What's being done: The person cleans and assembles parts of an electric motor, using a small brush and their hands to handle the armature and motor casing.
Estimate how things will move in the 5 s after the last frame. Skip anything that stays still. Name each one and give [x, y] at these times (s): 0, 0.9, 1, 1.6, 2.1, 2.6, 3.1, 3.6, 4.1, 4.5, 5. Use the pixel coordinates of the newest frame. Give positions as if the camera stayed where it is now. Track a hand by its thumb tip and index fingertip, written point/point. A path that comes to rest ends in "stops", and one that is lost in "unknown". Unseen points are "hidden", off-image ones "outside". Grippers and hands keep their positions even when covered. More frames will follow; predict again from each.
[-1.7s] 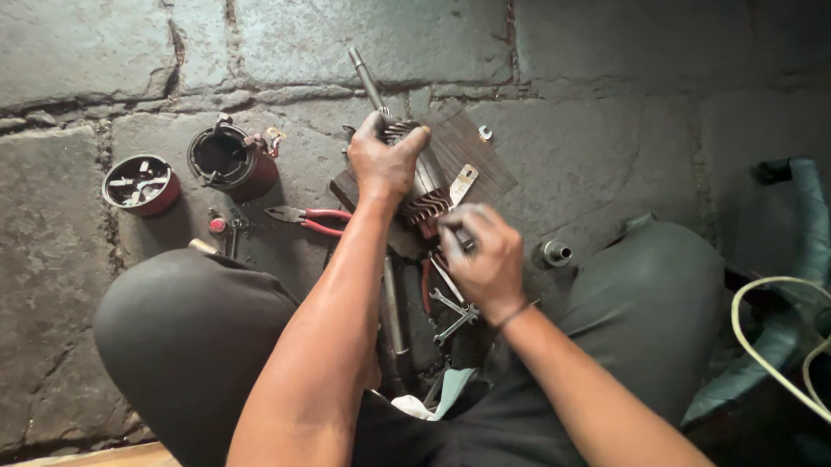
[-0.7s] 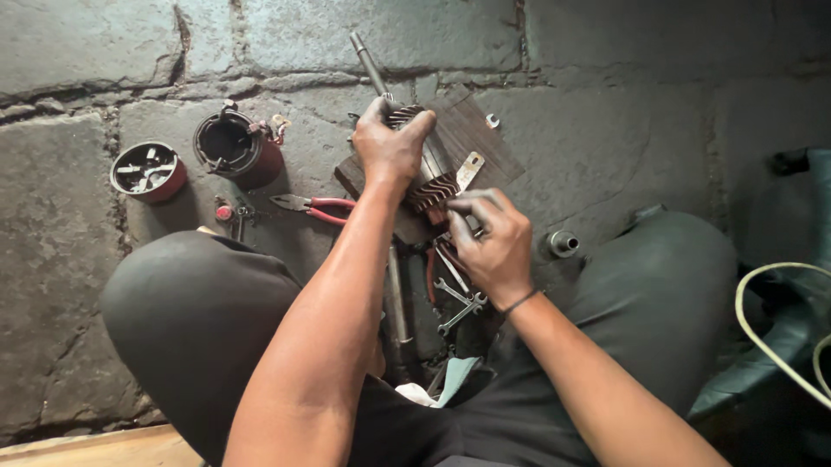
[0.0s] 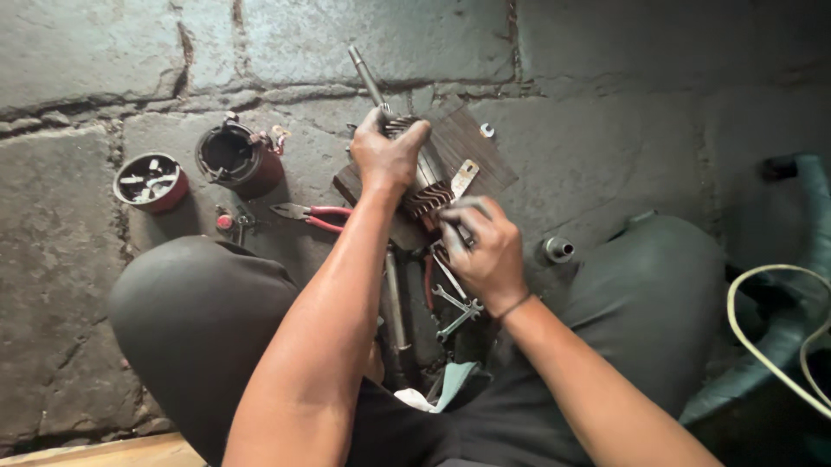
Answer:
small dark piece of sandpaper: [460, 232] [460, 234] [456, 232] [493, 222] [483, 217] [476, 213] [461, 207] [472, 199] [458, 206] [458, 203] [477, 187]
left hand: [422, 125]/[404, 127] [419, 123]/[400, 129] [420, 122]/[402, 128] [413, 127]/[397, 123] [414, 126]/[365, 98] [413, 125]/[391, 115] [405, 119]/[378, 119] [410, 121]/[377, 117] [414, 116]/[369, 109] [411, 117]/[375, 113] [413, 118]/[378, 116]
right hand: [447, 227]/[447, 216] [445, 226]/[443, 215] [445, 231]/[444, 218] [478, 221]/[473, 213] [488, 197]/[473, 200] [477, 205]/[473, 198] [465, 189]/[469, 193] [463, 187]/[479, 192] [451, 199]/[470, 196] [451, 193]/[466, 192] [464, 183]/[473, 183]

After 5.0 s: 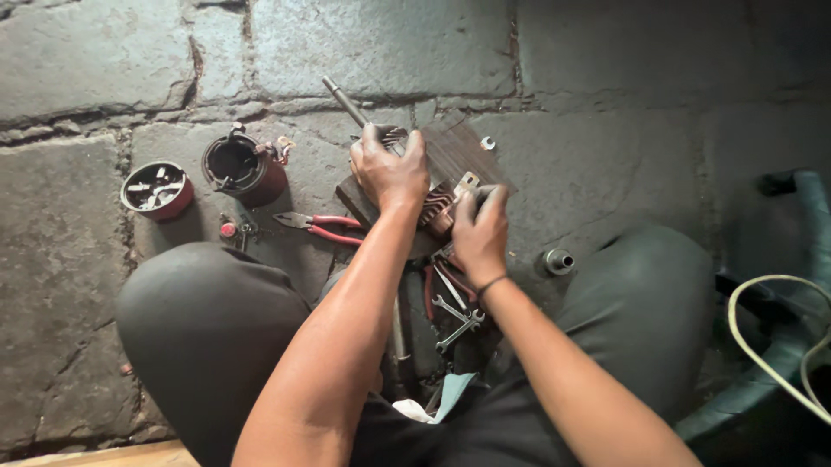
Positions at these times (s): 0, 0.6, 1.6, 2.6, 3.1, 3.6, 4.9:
motor armature with copper windings: [413, 179] [411, 180] [412, 180] [411, 178] [413, 180] [412, 185] [406, 195]
small dark piece of sandpaper: [476, 200] [475, 202] [479, 200] [461, 208] [466, 205] [472, 203] [465, 213]
left hand: [415, 132]/[381, 130] [412, 134]/[383, 133] [412, 135]/[382, 135] [412, 133]/[385, 134] [413, 136]/[383, 136] [409, 142]/[379, 143] [399, 148]/[371, 161]
right hand: [464, 196]/[473, 196] [464, 193]/[474, 199] [491, 182]/[494, 191] [461, 195]/[468, 195] [461, 198]/[471, 200] [469, 192]/[474, 198] [461, 202]/[464, 208]

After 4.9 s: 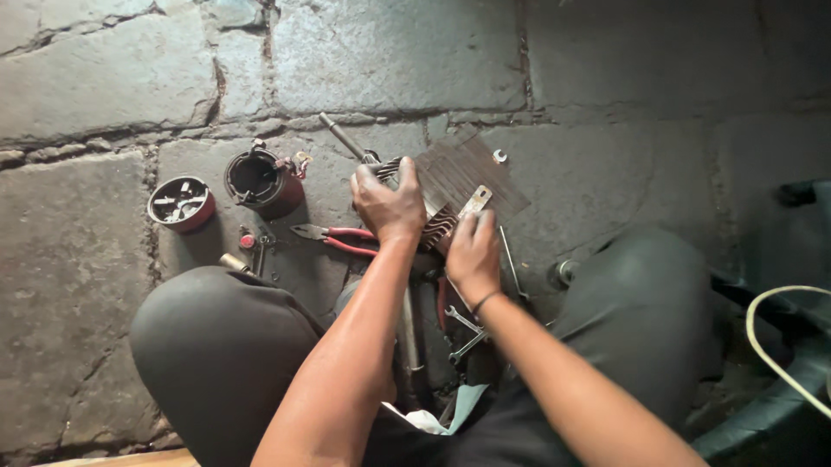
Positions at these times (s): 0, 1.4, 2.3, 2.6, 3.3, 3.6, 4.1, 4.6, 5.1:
motor armature with copper windings: [414, 206] [413, 201] [417, 199] [414, 197] [416, 201] [415, 204] [405, 202] [398, 190] [408, 199]
small dark piece of sandpaper: [473, 223] [466, 222] [470, 223] [471, 221] [476, 212] [536, 204] [542, 224] [523, 217] [478, 243]
left hand: [407, 160]/[380, 173] [404, 154]/[380, 167] [409, 152]/[380, 165] [405, 151]/[380, 165] [404, 153]/[378, 164] [402, 158]/[384, 168] [406, 157]/[366, 168] [414, 165]/[361, 185] [422, 166]/[371, 190]
right hand: [468, 213]/[471, 219] [458, 225]/[468, 220] [458, 218]/[470, 219] [461, 215]/[468, 218] [466, 207]/[471, 214] [546, 185]/[540, 186] [541, 207]/[534, 213] [513, 213]/[507, 218] [466, 231]/[457, 235]

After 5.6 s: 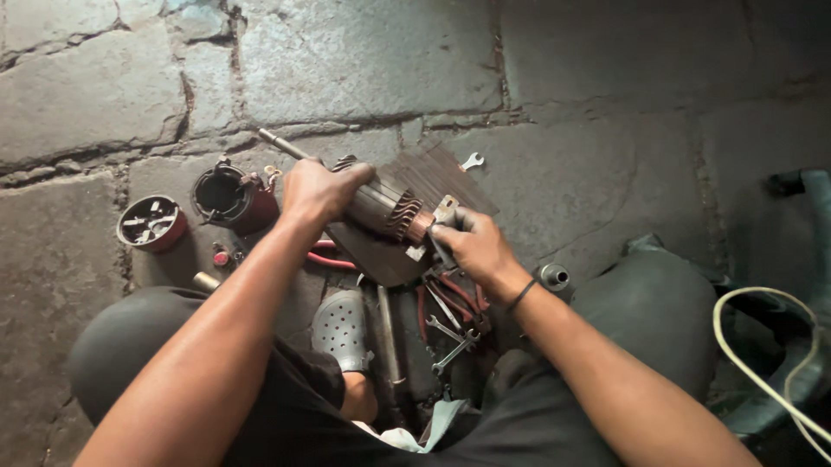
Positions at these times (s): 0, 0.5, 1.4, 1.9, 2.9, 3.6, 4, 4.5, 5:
small dark piece of sandpaper: [444, 237] [427, 222] [439, 210] [440, 207] [439, 206] [427, 221] [428, 220] [456, 205] [427, 257]
left hand: [370, 171]/[330, 186] [364, 160]/[322, 172] [362, 159]/[333, 173] [361, 153]/[331, 166] [360, 150]/[330, 160] [344, 162]/[294, 171] [344, 160]/[298, 166] [352, 163]/[307, 166] [362, 159]/[317, 157]
right hand: [435, 229]/[432, 230] [434, 206]/[434, 205] [429, 206]/[439, 207] [430, 201]/[439, 202] [426, 206]/[433, 208] [426, 206]/[428, 208] [422, 218]/[433, 215] [457, 209]/[451, 193] [410, 249]/[403, 237]

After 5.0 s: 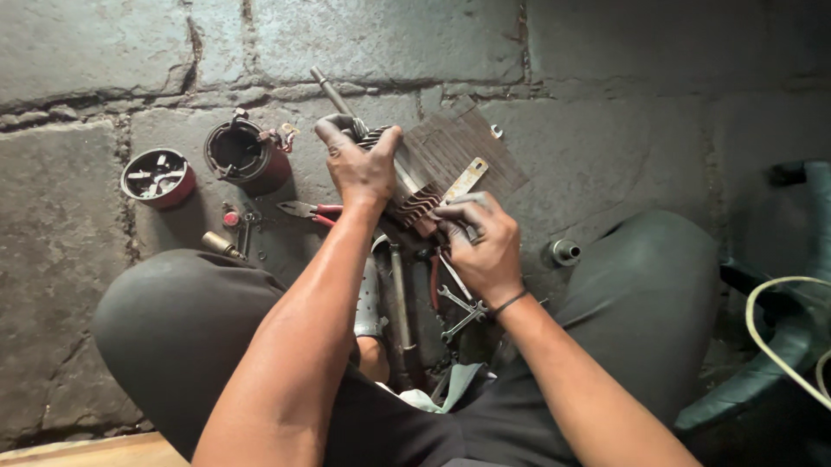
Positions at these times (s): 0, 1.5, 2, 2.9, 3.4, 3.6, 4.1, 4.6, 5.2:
small dark piece of sandpaper: [465, 231] [462, 219] [467, 217] [460, 234] [457, 242] [463, 236] [473, 209] [455, 230] [461, 225]
left hand: [394, 128]/[346, 125] [392, 128]/[375, 144] [390, 133]/[371, 150] [384, 129]/[372, 142] stops
right hand: [447, 222]/[441, 210] [456, 212]/[448, 202] [462, 215]/[453, 206] [447, 219]/[442, 217] [446, 238]/[440, 234] [454, 223]/[450, 223] [472, 200]/[466, 200] [441, 221]/[436, 219] [444, 209]/[443, 205]

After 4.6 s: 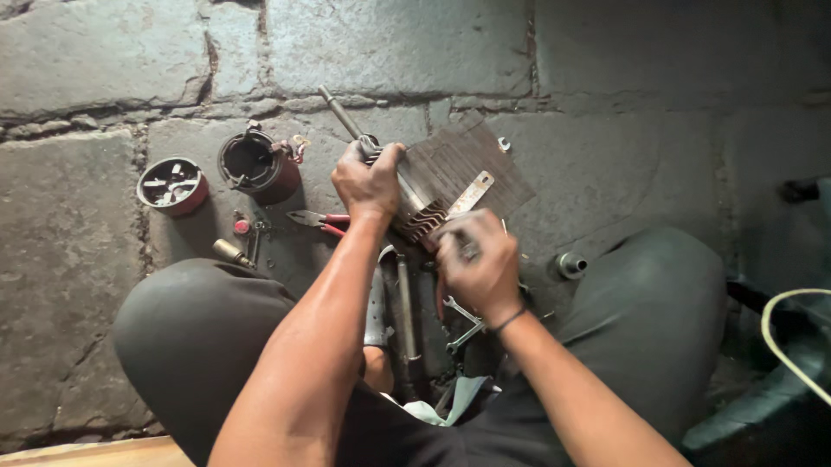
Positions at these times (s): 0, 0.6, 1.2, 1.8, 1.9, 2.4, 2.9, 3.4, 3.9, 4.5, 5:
small dark piece of sandpaper: [462, 244] [469, 240] [507, 226] [479, 249] [465, 257] [452, 254] [470, 256] [495, 223] [502, 203] [516, 193] [533, 205]
flat metal blade strip: [470, 196] [470, 196] [470, 196] [470, 196] [470, 196] [470, 196] [470, 196] [470, 196] [470, 196] [479, 200] [510, 205]
left hand: [394, 144]/[384, 154] [394, 145]/[381, 157] [394, 146]/[381, 157] [392, 147]/[382, 159] [392, 145]/[382, 156] [398, 143]/[388, 154] [416, 135]/[393, 152] [402, 139]/[388, 155] stops
right hand: [449, 236]/[444, 233] [452, 223]/[451, 220] [519, 205]/[511, 208] [485, 221]/[465, 237] [458, 228]/[457, 260] [438, 258]/[435, 262] [448, 265]/[455, 250] [480, 221]/[480, 213] [488, 201]/[498, 189] [468, 206]/[531, 180] [510, 222]/[528, 201]

